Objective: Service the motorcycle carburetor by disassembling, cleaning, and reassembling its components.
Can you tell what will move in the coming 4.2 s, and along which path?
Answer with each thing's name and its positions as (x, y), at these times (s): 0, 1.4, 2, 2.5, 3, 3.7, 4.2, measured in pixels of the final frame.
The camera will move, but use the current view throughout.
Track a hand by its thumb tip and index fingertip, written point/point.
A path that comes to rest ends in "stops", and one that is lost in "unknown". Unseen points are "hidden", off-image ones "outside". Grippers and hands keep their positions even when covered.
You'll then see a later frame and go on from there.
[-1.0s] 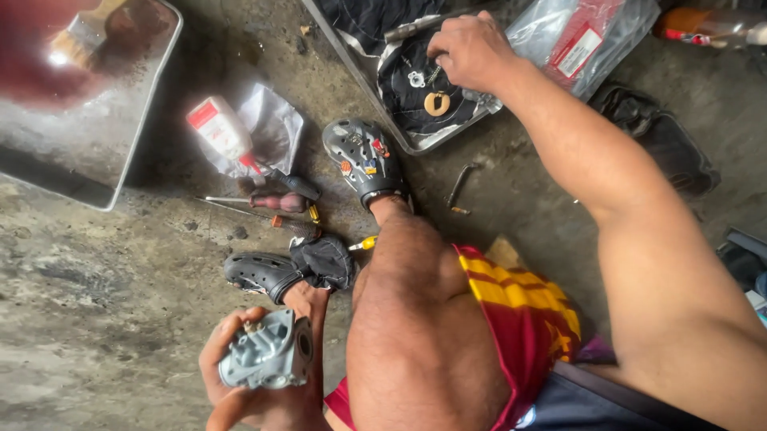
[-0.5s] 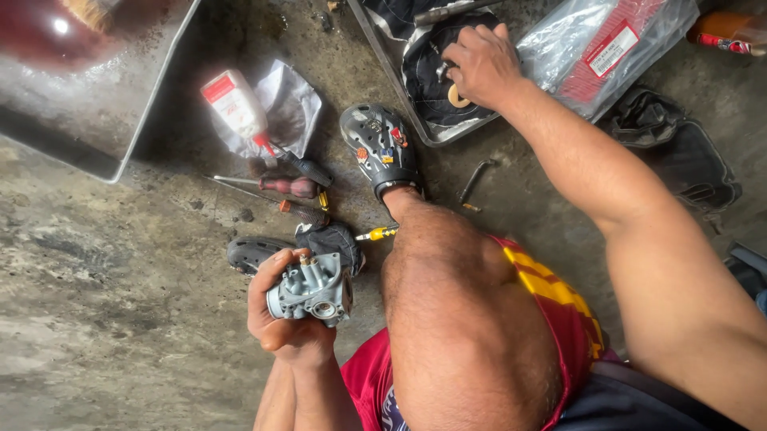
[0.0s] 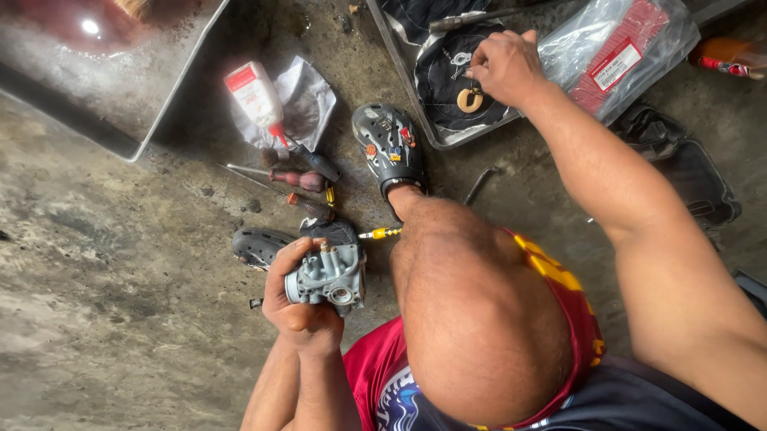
silver carburetor body: (327, 277) outside outside outside outside outside outside
small metal carburetor part: (469, 73) outside outside hidden hidden hidden hidden
left hand: (297, 328)/(307, 246) outside/(429, 414) outside/(434, 406) outside/(437, 414) outside/(437, 430) outside/(438, 426) outside/(435, 397)
right hand: (465, 71)/(479, 72) outside outside outside outside outside outside/(491, 426)

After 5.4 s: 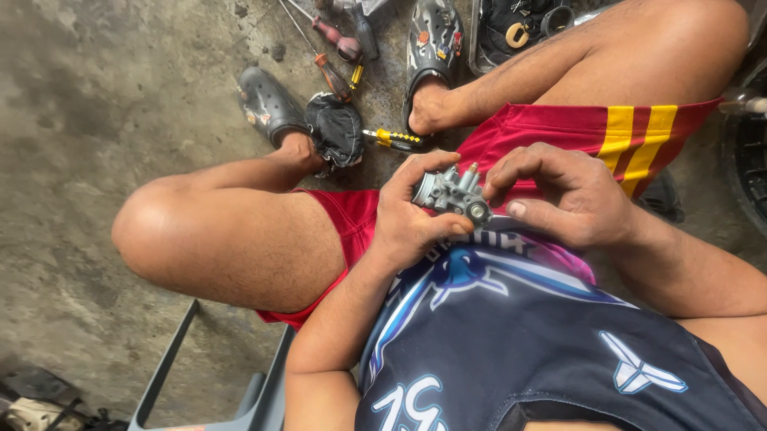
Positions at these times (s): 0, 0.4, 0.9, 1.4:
silver carburetor body: (454, 194) (449, 192) (443, 188) (421, 196)
left hand: (471, 225)/(453, 158) (471, 217)/(447, 157) (467, 206)/(440, 160) (438, 216)/(418, 168)
right hand: (507, 207)/(496, 184) (516, 196)/(507, 176) (502, 202)/(492, 186) (728, 137)/(729, 118)

